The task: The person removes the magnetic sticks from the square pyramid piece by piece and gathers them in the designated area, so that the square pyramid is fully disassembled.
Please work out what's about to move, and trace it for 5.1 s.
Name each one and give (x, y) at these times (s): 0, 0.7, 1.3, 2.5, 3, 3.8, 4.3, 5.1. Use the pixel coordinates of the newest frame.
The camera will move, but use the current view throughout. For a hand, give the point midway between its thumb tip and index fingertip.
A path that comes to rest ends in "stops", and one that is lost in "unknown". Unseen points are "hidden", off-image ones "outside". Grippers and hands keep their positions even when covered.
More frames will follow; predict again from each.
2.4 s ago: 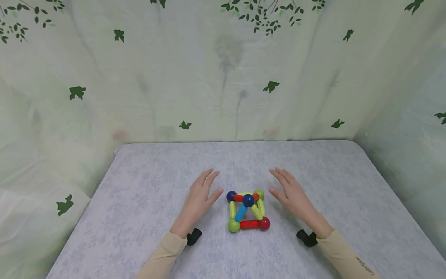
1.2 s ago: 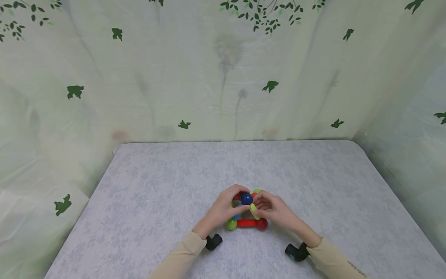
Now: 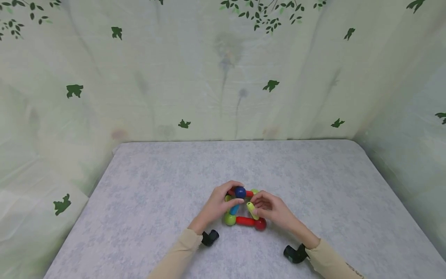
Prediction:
yellow-green magnetic stick: (253, 211) (246, 213) (238, 212) (235, 213) (227, 213) hidden hidden hidden
red magnetic stick: (249, 194) (251, 196) (252, 200) (251, 205) (244, 208) (239, 215) (233, 216) (230, 216)
red magnetic stick: (231, 192) hidden hidden (251, 189) (249, 191) (250, 198) (251, 204) (249, 210)
light blue magnetic stick: (235, 208) (235, 201) (234, 194) (234, 194) (230, 192) (233, 192) hidden hidden
green magnetic ball: (254, 192) (257, 203) (259, 213) (256, 217) (249, 222) (238, 229) (230, 229) (224, 231)
square magnetic stick-and-ball frame: (244, 208) (241, 208) (243, 206) (242, 206) (237, 206) (236, 209) (234, 210) (234, 213)
right hand: (246, 205) (245, 197) (245, 200) (247, 189) (243, 192) (241, 200) (244, 206) (241, 195)

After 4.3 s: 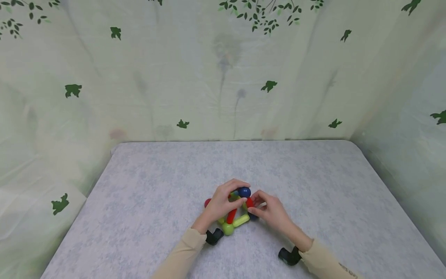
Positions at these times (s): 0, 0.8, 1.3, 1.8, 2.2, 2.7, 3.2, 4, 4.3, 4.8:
dark blue magnetic ball: (245, 192) (234, 189) (234, 191) (229, 194) (227, 190) (221, 186) (221, 177) (225, 160) (227, 159) (229, 159)
yellow-green magnetic stick: hidden hidden hidden hidden (223, 206) (223, 205) (234, 201) (238, 200) stops
red magnetic stick: (231, 215) (228, 216) (228, 216) (227, 217) (228, 219) (228, 219) (237, 216) (240, 216) stops
red magnetic stick: (249, 204) (247, 209) (247, 209) (246, 211) (248, 215) (248, 217) (258, 217) stops
light blue magnetic stick: hidden hidden hidden hidden (236, 198) (238, 198) (250, 197) stops
square magnetic stick-and-ball frame: (232, 209) (232, 213) (232, 213) (232, 214) (233, 215) (234, 216) (242, 213) stops
left hand: (241, 193) (231, 189) (230, 190) (225, 192) (224, 189) (217, 184) (217, 175) (221, 159) stops
right hand: (242, 206) (239, 195) (230, 194) (229, 196) (231, 199) (234, 200) (245, 199) (249, 199) stops

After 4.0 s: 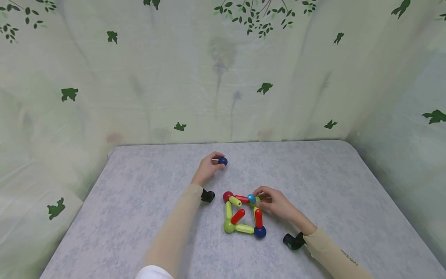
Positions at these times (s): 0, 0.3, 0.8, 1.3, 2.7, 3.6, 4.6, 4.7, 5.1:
yellow-green magnetic stick: (236, 201) (236, 201) (236, 201) (236, 201) (235, 199) (222, 190) (197, 169) stops
left hand: (218, 161) (219, 159) (219, 158) (214, 167) (231, 199) (219, 190) (193, 168) stops

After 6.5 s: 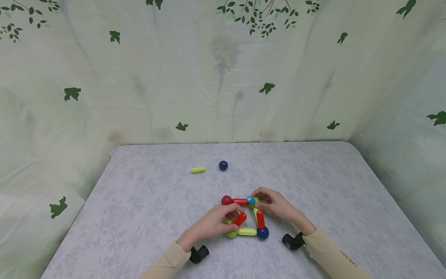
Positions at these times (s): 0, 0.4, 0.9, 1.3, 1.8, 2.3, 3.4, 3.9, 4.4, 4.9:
red magnetic stick: (240, 220) (239, 216) (231, 210) (212, 191) (196, 177) (199, 174) stops
red magnetic stick: (261, 219) (261, 219) (261, 219) (261, 219) (261, 219) (261, 219) (253, 220) (244, 214) (240, 212) (232, 209)
green magnetic ball: (231, 232) (231, 232) (231, 232) (231, 232) (231, 232) (231, 232) (227, 214) (227, 204) (228, 194) (231, 191)
square magnetic stick-and-ball frame: (244, 216) (244, 216) (244, 217) (244, 216) (244, 217) (243, 217) (244, 210) (244, 204) stops
left hand: (236, 221) (236, 217) (225, 210) (205, 192) (190, 178) (191, 174) (215, 188) (232, 207) (233, 214) (227, 212)
right hand: (246, 202) (246, 202) (246, 201) (247, 201) (246, 201) (247, 201) (251, 203) (253, 205) (252, 209) (252, 211)

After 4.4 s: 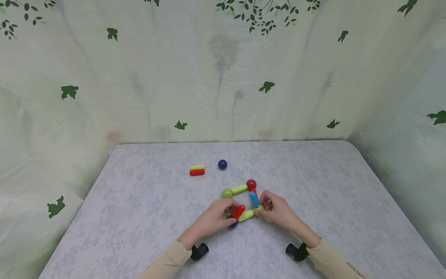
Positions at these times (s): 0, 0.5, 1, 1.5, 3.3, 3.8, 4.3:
red magnetic stick: (239, 212) (232, 209) (224, 197) (199, 181) (197, 176) stops
light blue magnetic stick: (254, 200) (252, 203) (252, 203) (252, 203) (252, 210) (250, 214) (243, 209)
left hand: (232, 214) (226, 211) (216, 199) (191, 183) (245, 212) (246, 217) (240, 212)
right hand: (251, 209) (252, 211) (253, 189) (248, 185) (249, 192) stops

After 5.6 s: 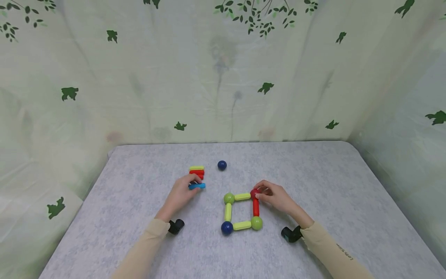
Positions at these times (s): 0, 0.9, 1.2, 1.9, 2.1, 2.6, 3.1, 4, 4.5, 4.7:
green magnetic ball: (229, 199) (229, 199) (230, 201) (229, 202) (230, 202) (228, 200) (226, 193) (232, 170) stops
left hand: (195, 186) (195, 182) (213, 194) (230, 203) (230, 203) (226, 201) (224, 194) (229, 169) (226, 168) (223, 173)

